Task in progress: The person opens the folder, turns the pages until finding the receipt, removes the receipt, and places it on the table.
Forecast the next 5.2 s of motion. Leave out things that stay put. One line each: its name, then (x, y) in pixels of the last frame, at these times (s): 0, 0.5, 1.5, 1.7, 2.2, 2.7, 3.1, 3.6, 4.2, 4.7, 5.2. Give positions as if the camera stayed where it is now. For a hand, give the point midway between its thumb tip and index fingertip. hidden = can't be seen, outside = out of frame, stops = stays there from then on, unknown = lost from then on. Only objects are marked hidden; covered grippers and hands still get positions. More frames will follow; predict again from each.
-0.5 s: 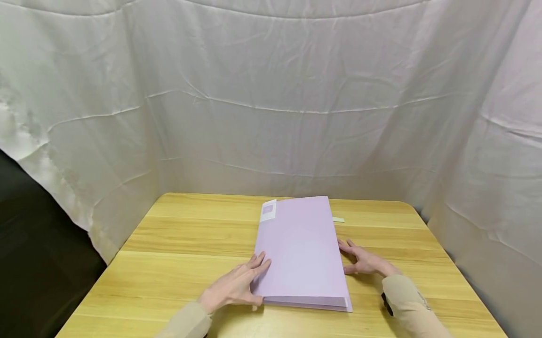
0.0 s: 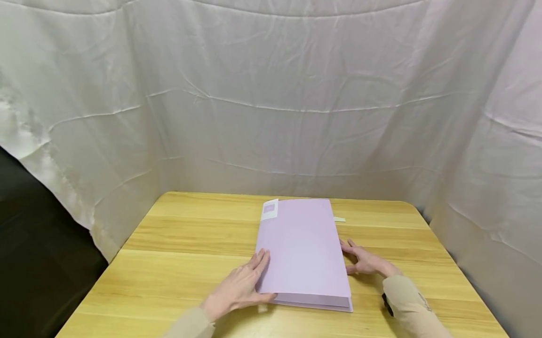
lilac plastic folder: (302, 251) (301, 248) (284, 252) (282, 251) (278, 253) (270, 249) (265, 249) (262, 249) (260, 251) stops
left hand: (273, 273) (276, 262) (269, 239) (265, 236) (245, 228) (221, 227) (201, 229) (182, 232) (169, 239) (184, 249) (205, 252)

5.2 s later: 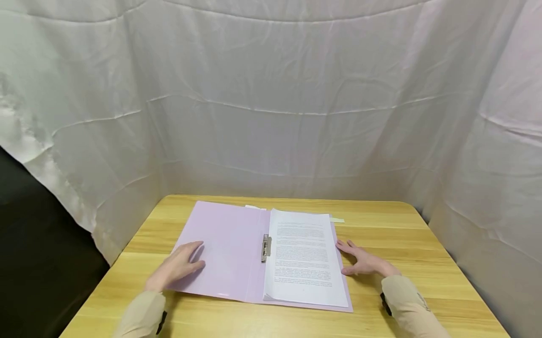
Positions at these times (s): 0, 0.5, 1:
left hand: (206, 253) (230, 251) (245, 251)

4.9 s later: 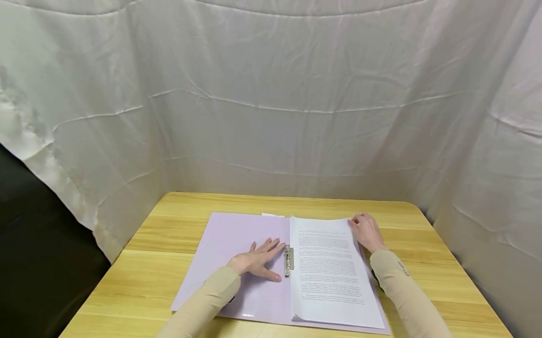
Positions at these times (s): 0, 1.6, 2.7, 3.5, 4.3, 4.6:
fully printed white page: (329, 269) (329, 263) (312, 260) (300, 257) (291, 254) (285, 256)
right hand: (352, 222) (352, 225) (330, 224) (315, 227) (313, 232) (314, 233)

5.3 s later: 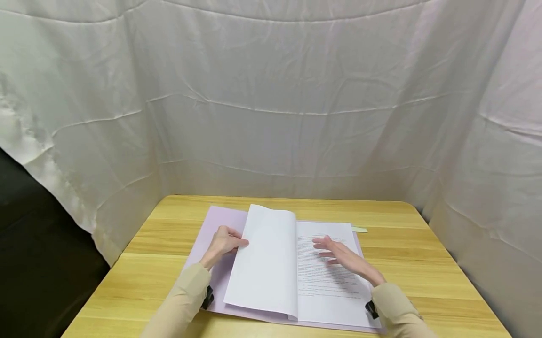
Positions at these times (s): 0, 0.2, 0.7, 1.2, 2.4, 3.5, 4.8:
left hand: (247, 242) (242, 245) (238, 248) (241, 245) (253, 253) unknown
right hand: (320, 239) (324, 239) (334, 235) (339, 234) (342, 227) (347, 219) (348, 222)

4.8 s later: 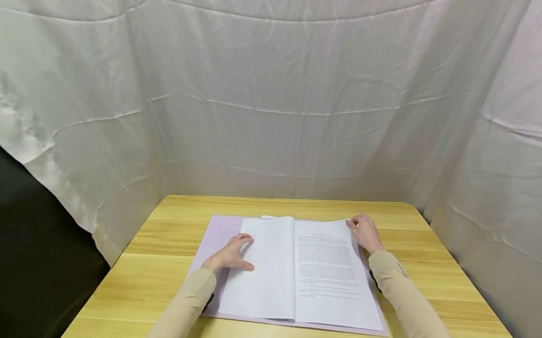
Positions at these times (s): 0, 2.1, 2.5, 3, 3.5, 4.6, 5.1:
mostly printed white page: (331, 270) (330, 262) (326, 261) (318, 261) (310, 261) (291, 255) (281, 258)
left hand: (255, 254) (257, 249) (260, 243) (270, 235) (282, 231) (281, 229) (270, 235)
right hand: (349, 223) (346, 231) (340, 226) (329, 226) (318, 230) (311, 235) (315, 237)

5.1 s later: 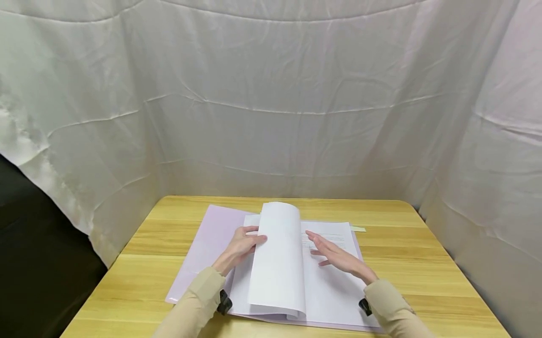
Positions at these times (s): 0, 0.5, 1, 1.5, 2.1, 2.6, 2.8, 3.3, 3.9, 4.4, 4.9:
mostly printed white page: (278, 257) (268, 261) (262, 265) stops
left hand: (267, 234) (251, 240) (241, 246) (241, 244) (246, 244) (249, 247) (250, 248) (253, 251) (253, 251) unknown
right hand: (312, 236) (316, 242) (318, 245) (323, 247) (331, 236) (336, 231) (338, 229) (339, 227) (344, 220) stops

